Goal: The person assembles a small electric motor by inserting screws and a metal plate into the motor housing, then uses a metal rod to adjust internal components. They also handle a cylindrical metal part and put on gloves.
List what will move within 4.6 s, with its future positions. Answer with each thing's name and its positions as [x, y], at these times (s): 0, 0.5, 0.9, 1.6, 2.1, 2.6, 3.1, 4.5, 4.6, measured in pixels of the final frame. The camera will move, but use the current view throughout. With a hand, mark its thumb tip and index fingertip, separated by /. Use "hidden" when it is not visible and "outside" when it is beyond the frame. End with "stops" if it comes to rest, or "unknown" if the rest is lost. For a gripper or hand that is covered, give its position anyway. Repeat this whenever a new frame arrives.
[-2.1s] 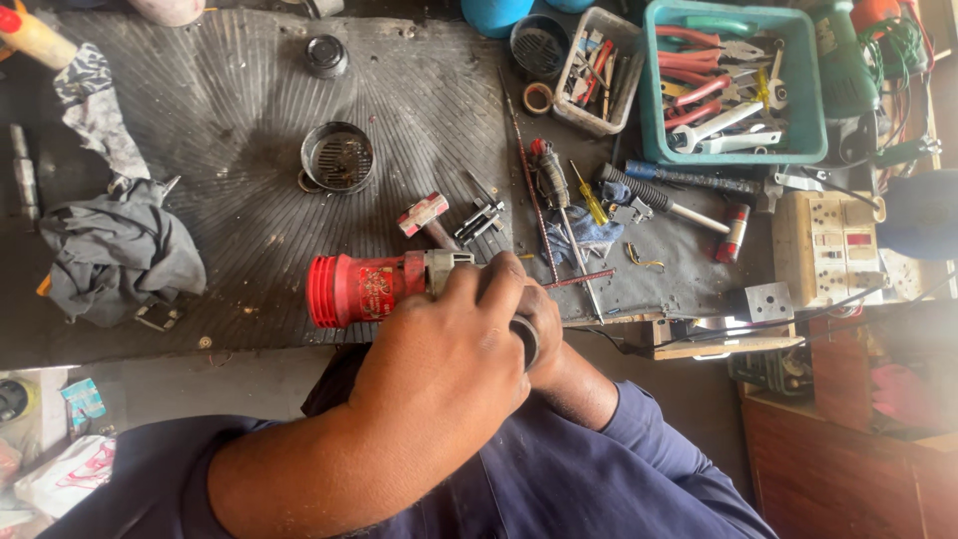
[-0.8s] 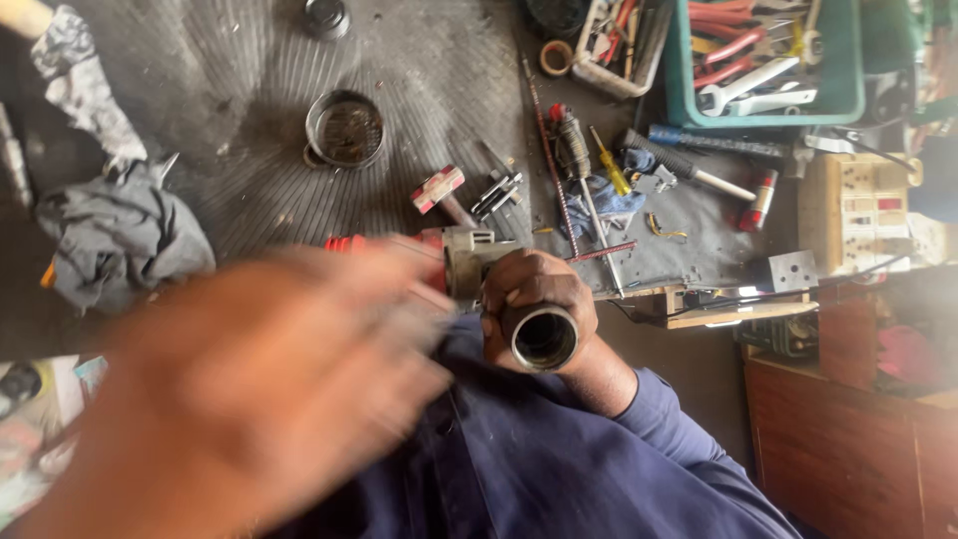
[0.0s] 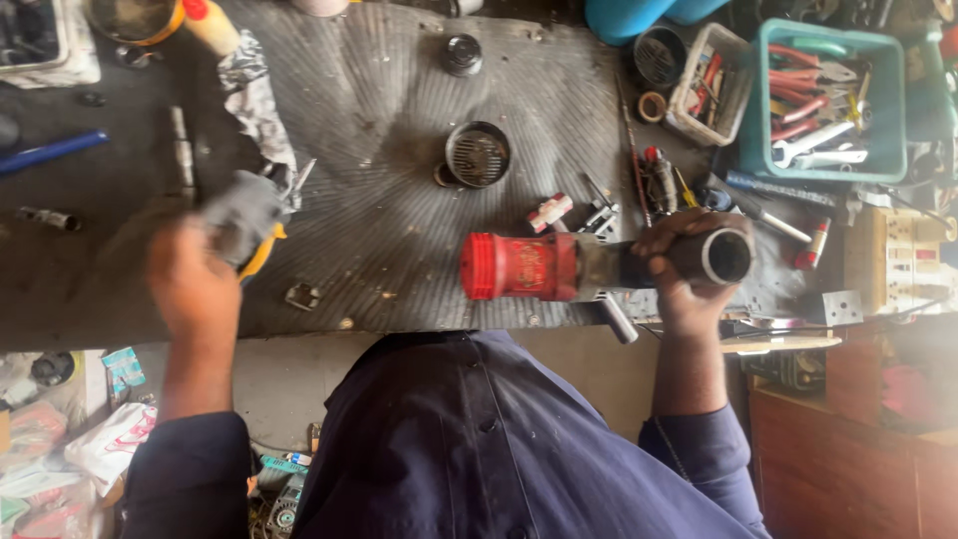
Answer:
red and grey power tool: [584, 265] [589, 272] [582, 277] [577, 280] [568, 295] [572, 248] [546, 242] stops
grey cloth rag: [239, 219] [83, 214] [138, 235] [138, 235] [138, 235] [138, 235] [138, 235] [2, 360] [230, 369]
small metal ring: [446, 175] [446, 175] [446, 175] [418, 206] [366, 275] [381, 295] [379, 335] [355, 354] [342, 356]
left hand: [204, 237]/[204, 213] [65, 261]/[46, 238] [444, 195]/[424, 158] [413, 210]/[397, 210] [344, 287]/[335, 283] [362, 300]/[352, 293] [384, 333]/[375, 331] [158, 314]/[147, 297] [262, 322]/[248, 308]
right hand: [652, 260]/[696, 232] [667, 278]/[713, 257] [653, 284]/[702, 263] [614, 310]/[683, 257] [619, 360]/[621, 308] [593, 158]/[616, 159] [467, 316]/[468, 298] [392, 360]/[395, 351] [381, 361]/[386, 353]

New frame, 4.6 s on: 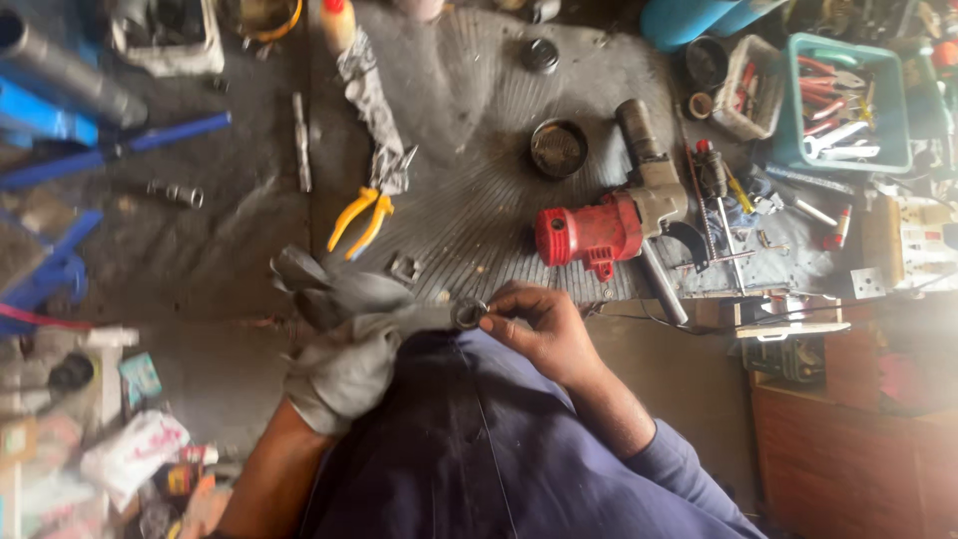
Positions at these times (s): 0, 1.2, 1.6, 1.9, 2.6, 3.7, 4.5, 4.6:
grey cloth rag: [344, 337] [430, 329] [458, 324] [423, 316] [453, 351] [458, 321] [514, 284] [522, 283]
left hand: [395, 283]/[378, 272] [444, 297]/[436, 286] [412, 287]/[403, 280] [401, 279]/[395, 275] [452, 305]/[431, 308] [445, 270]/[450, 258] [522, 232]/[501, 233] [531, 260]/[514, 221]
right hand: [485, 326]/[485, 321] [536, 277]/[538, 274] [594, 269]/[563, 260] [458, 323]/[438, 314] [461, 317]/[464, 317] [472, 336]/[472, 311] [549, 253]/[550, 247] [554, 244]/[556, 237]

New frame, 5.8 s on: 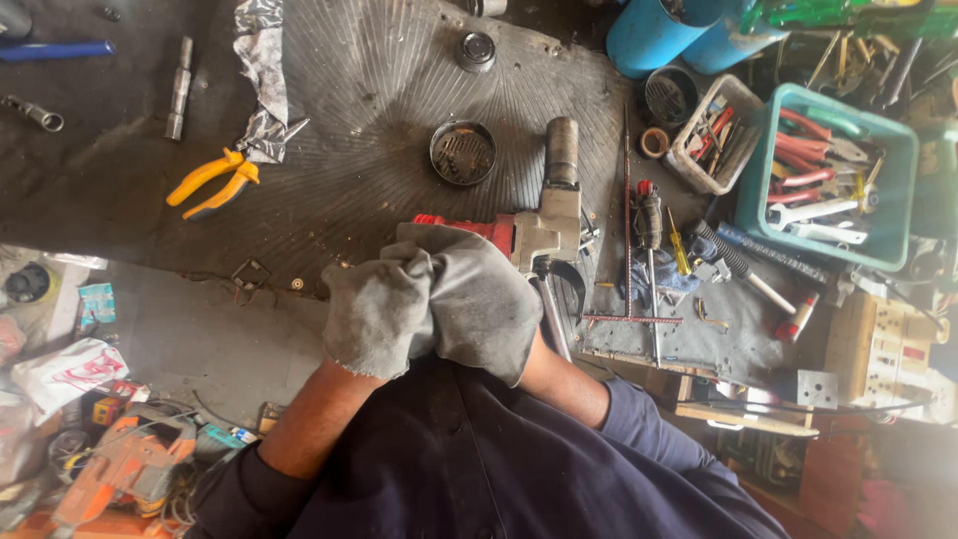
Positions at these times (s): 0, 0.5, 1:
grey cloth rag: [431, 302] [433, 316] [382, 313]
left hand: [403, 307]/[404, 266] [430, 325]/[411, 317] [374, 327]/[368, 298]
right hand: [403, 309]/[390, 246] [445, 289]/[447, 273] [401, 321]/[393, 285]

